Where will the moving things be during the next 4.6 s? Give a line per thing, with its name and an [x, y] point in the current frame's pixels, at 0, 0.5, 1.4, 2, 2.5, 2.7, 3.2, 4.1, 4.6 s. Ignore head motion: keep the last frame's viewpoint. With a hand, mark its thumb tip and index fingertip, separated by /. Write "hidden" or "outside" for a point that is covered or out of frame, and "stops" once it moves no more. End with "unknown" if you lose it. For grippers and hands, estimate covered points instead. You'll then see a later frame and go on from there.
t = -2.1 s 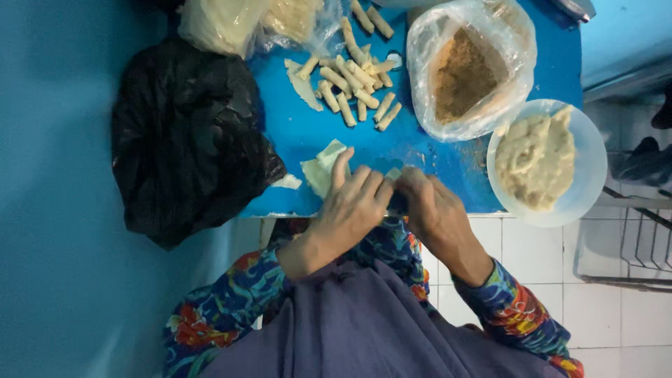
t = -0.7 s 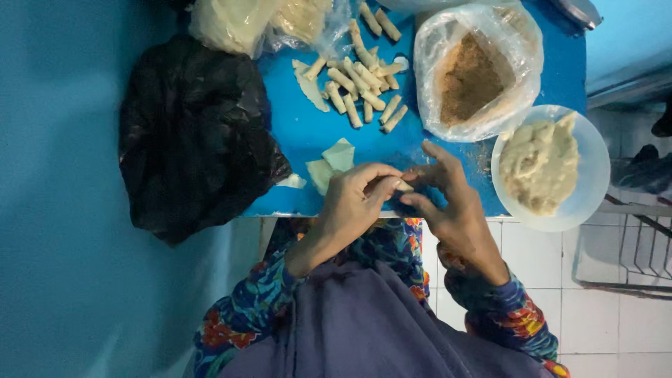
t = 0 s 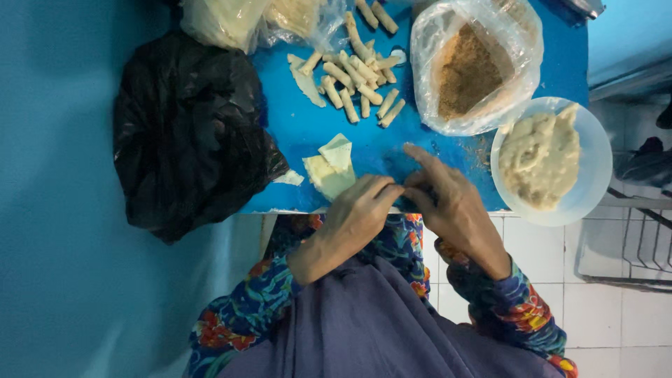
small rolled pastry: [405, 185] [407, 188] [406, 190] [407, 189] [408, 184] [279, 94] stops
stack of pastry wrappers: [329, 176] [329, 176] [329, 176] [329, 176] [329, 176] [329, 176] [350, 185] [327, 168] [327, 168]
left hand: [387, 200]/[398, 188] [382, 202]/[396, 194] [397, 201]/[400, 192] [391, 200]/[401, 193] [405, 204]/[404, 168] [374, 183]/[367, 145] [345, 152]/[345, 146] [396, 181]/[397, 157] [396, 199]/[401, 167]
right hand: [409, 192]/[410, 146] [418, 173]/[424, 134] [415, 202]/[424, 166] [414, 201]/[422, 164] [429, 214]/[421, 168] [439, 192]/[439, 150] [403, 159]/[400, 114] [419, 179]/[428, 132] [458, 184]/[459, 147]

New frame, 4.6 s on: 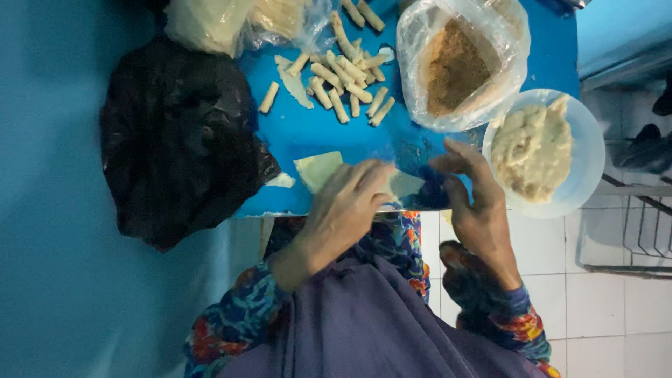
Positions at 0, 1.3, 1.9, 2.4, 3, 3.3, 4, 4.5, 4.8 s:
left hand: [388, 198]/[391, 166] [372, 217]/[380, 201] [370, 216]/[376, 201] [368, 217]/[375, 202] [368, 216]/[374, 202] [368, 217]/[374, 203] [365, 218]/[361, 213] [364, 202]/[354, 192] [364, 195]/[357, 196]
right hand: [449, 181]/[448, 145] [514, 219]/[517, 194] [408, 193]/[390, 160] [407, 208]/[390, 189] [427, 208]/[382, 182] [420, 190]/[399, 163] [437, 52]/[444, 26] [434, 112]/[453, 92] [391, 210]/[386, 193]

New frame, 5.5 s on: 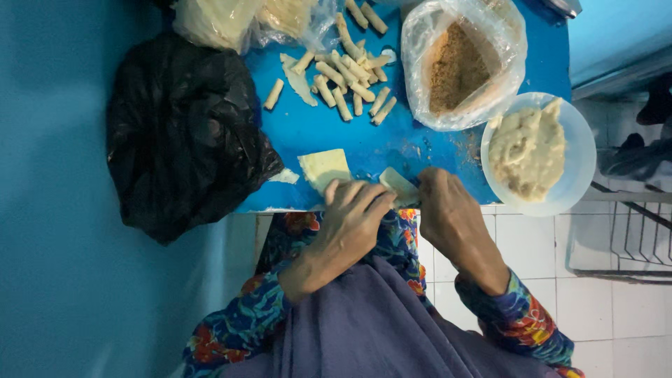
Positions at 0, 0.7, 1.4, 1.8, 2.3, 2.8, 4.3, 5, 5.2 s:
pastry wrapper for a small roll: [399, 187] [389, 177] [394, 179] [390, 172] [382, 178] hidden hidden hidden hidden
bunch of rolled pastries: [350, 78] [350, 78] [350, 78] [350, 78] [350, 78] [343, 77] outside outside outside
left hand: [382, 209]/[391, 196] [379, 195]/[387, 187] [380, 185]/[386, 183] [381, 192]/[384, 182] [378, 180]/[373, 154] [285, 88]/[283, 71] outside outside outside
right hand: [422, 190]/[423, 180] [398, 202]/[397, 177] [403, 185]/[401, 155] [404, 192]/[400, 168] [396, 188]/[389, 148] [376, 111]/[380, 82] outside outside outside

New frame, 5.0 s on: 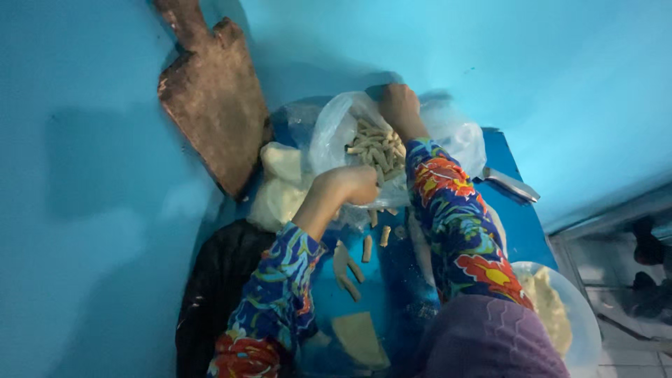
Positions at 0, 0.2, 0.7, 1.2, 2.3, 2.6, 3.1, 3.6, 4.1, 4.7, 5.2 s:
stack of pastry wrappers: [359, 338] [359, 338] [359, 338] [359, 338] [359, 338] [359, 338] [359, 338] [359, 338] [359, 338] [366, 350] [396, 365]
large clear plastic bag: [383, 149] [385, 146] [390, 148] [404, 135] [420, 204] stops
pair of rolled pastries: [352, 278] [352, 278] [352, 278] [352, 278] [361, 297] [364, 302] [360, 293] [356, 282] hidden hidden hidden
small handful of rolled pastries: [376, 242] [376, 242] [376, 242] [376, 242] [376, 242] [388, 251] [396, 265] hidden hidden hidden hidden
left hand: [374, 191]/[368, 190] [376, 147]/[370, 137] [355, 98]/[358, 93] [346, 55]/[346, 46] [368, 272]/[364, 245] [377, 251]/[364, 234] [359, 294]/[363, 274] [363, 289]/[356, 283] [407, 178]/[398, 146] [357, 354]/[349, 339] outside/[364, 352]
right hand: [374, 85]/[377, 86] [383, 84]/[384, 61] [438, 102]/[429, 95] [458, 64]/[473, 48] [360, 230]/[359, 195] [360, 234]/[371, 203] [384, 264]/[377, 244] [411, 158]/[410, 157] [352, 215]/[359, 198] [445, 265]/[438, 231] outside/[410, 346]

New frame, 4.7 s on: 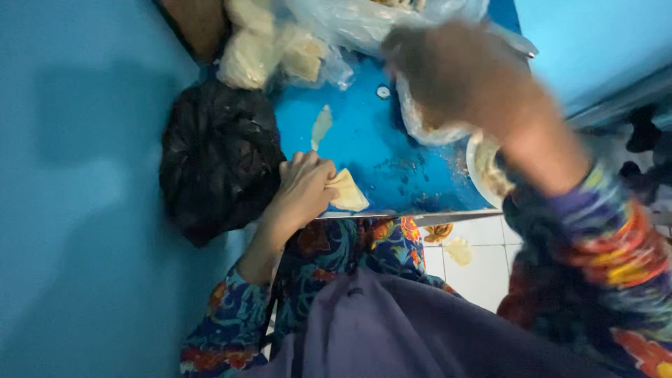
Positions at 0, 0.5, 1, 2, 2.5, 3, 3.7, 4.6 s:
stack of pastry wrappers: [346, 191] [372, 197] [404, 164] [387, 170] [387, 170] [387, 170] [356, 176] [405, 128]
large clear plastic bag: [362, 19] [362, 19] [362, 19] [362, 19] outside [379, 19] stops
plastic bag of brown filling: [433, 113] [433, 113] [433, 113] [468, 67] [462, 69] stops
torn pastry wrapper: hidden [345, 193] [304, 156] [297, 154] stops
left hand: [337, 192]/[329, 179] [343, 205]/[341, 182] [326, 175]/[327, 151] [464, 55]/[457, 22] [361, 45]/[364, 39] [359, 120]/[363, 90] [357, 172]/[359, 159] [332, 148]/[322, 120]
right hand: [417, 82]/[411, 47] [384, 205]/[383, 170] [410, 169]/[415, 148] [559, 177]/[582, 156] [557, 170]/[582, 140] [419, 170]/[414, 151] [373, 192]/[387, 157] [403, 118]/[410, 105]

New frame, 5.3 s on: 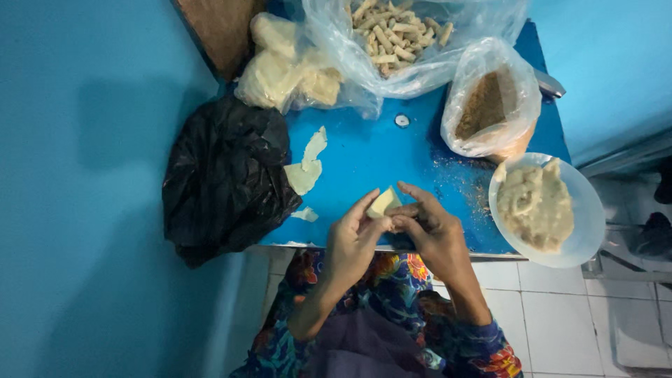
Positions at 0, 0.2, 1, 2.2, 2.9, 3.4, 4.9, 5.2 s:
stack of pastry wrappers: [383, 204] [386, 210] [388, 203] [346, 195] stops
thin pastry wrapper: hidden hidden hidden [394, 219] [402, 233] stops
left hand: [384, 218]/[377, 190] [387, 220]/[384, 195] [381, 222]/[380, 191] [374, 246]/[381, 238] [377, 252]/[385, 245] [380, 255]/[387, 248] [371, 239]/[372, 232] [376, 240]/[366, 230]
right hand: [399, 217]/[402, 184] [403, 218]/[405, 192] [391, 217]/[402, 195] [392, 244]/[405, 201] [519, 271]/[514, 233] [486, 256]/[472, 234] [481, 111]/[498, 72] [467, 106]/[482, 81]

